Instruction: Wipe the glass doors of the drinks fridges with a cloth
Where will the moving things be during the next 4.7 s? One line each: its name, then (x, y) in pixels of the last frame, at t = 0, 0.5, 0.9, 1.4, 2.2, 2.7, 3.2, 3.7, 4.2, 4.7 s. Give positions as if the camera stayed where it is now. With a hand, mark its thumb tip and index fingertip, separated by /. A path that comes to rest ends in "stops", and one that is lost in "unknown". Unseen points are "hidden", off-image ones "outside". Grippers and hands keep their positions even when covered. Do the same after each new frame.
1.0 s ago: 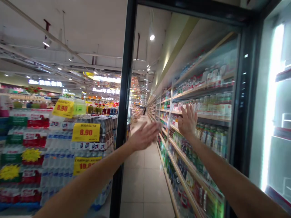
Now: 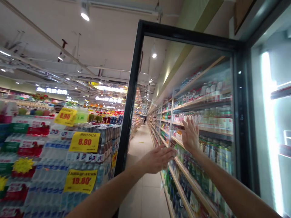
small pale cloth: (169, 155) (171, 122) (168, 116) (153, 116) (152, 118) (166, 133) (162, 123) (155, 118) (168, 142) (164, 144)
left hand: (167, 159)/(174, 150) (174, 136)/(178, 125) (170, 131)/(174, 121) (156, 129)/(159, 119) (155, 133)/(157, 122) (161, 137)/(167, 126) (161, 135)/(166, 125) (159, 133)/(162, 122) (162, 147)/(168, 137) (158, 152)/(167, 143)
right hand: (183, 131)/(182, 120) (186, 134)/(189, 122) (186, 134)/(188, 123) stops

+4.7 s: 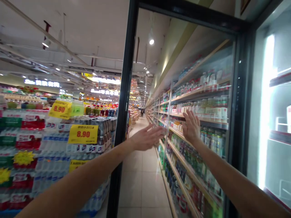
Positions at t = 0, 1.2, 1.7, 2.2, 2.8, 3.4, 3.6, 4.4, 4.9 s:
small pale cloth: (161, 133) (157, 109) (159, 114) (150, 118) (178, 117) (181, 125) (205, 128) (212, 127) (207, 104)
left hand: (154, 141)/(164, 132) (158, 123)/(162, 113) (158, 121)/(162, 108) (152, 126)/(151, 108) (150, 123)/(149, 111) (153, 129)/(151, 116) stops

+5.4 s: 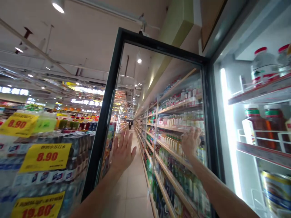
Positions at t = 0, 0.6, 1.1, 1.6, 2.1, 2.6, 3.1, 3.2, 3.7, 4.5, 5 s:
small pale cloth: (193, 135) (175, 153) (181, 153) (173, 155) (169, 152) (184, 151) (188, 157) (173, 156) (169, 153) (185, 137) (170, 134)
left hand: (135, 146)/(132, 133) (136, 149)/(132, 135) (138, 154)/(134, 140) stops
right hand: (183, 135)/(188, 127) (169, 159)/(169, 149) (168, 158)/(172, 148) (169, 162)/(171, 151) (166, 160)/(166, 150) (174, 157)/(176, 146) (182, 159)/(186, 150) (172, 162)/(171, 151) (167, 159)/(165, 148) (176, 142)/(178, 131) (170, 141)/(170, 131)

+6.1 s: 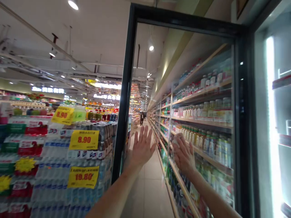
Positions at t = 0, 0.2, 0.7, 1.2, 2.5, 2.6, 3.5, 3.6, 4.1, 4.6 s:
small pale cloth: (178, 141) (192, 135) (179, 133) (208, 130) (181, 142) (197, 142) (176, 163) (178, 164) (204, 164) (217, 163)
left hand: (155, 142)/(152, 129) (155, 142)/(151, 129) (155, 142)/(152, 129) (155, 143)/(152, 129) (155, 140)/(151, 127) (154, 142)/(151, 129) (152, 163)/(152, 150) stops
right hand: (179, 149)/(176, 140) (180, 145)/(182, 134) (184, 139)/(181, 129) (194, 135)/(197, 125) (185, 149)/(183, 139) (191, 150)/(191, 140) (179, 174)/(175, 162) (178, 175)/(173, 164) (192, 168)/(194, 156) (207, 164)/(214, 154)

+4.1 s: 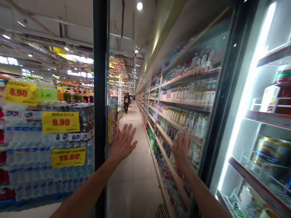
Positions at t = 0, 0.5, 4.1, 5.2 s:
small pale cloth: (183, 137) (193, 136) hidden (199, 111)
left hand: (136, 141)/(136, 128) (136, 140)/(135, 128) (139, 122)/(136, 112) (136, 122)/(134, 111)
right hand: (172, 142)/(175, 132) (184, 138)/(192, 129) unknown

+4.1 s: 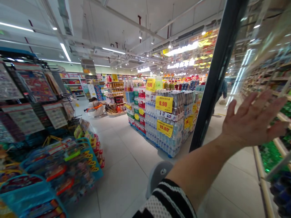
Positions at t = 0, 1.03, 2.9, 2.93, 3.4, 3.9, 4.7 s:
left hand: (290, 121)/(281, 98) (275, 118)/(278, 95) (286, 122)/(284, 98) (286, 122)/(284, 98) (287, 123)/(281, 98) (278, 119)/(278, 95) (268, 116)/(279, 91)

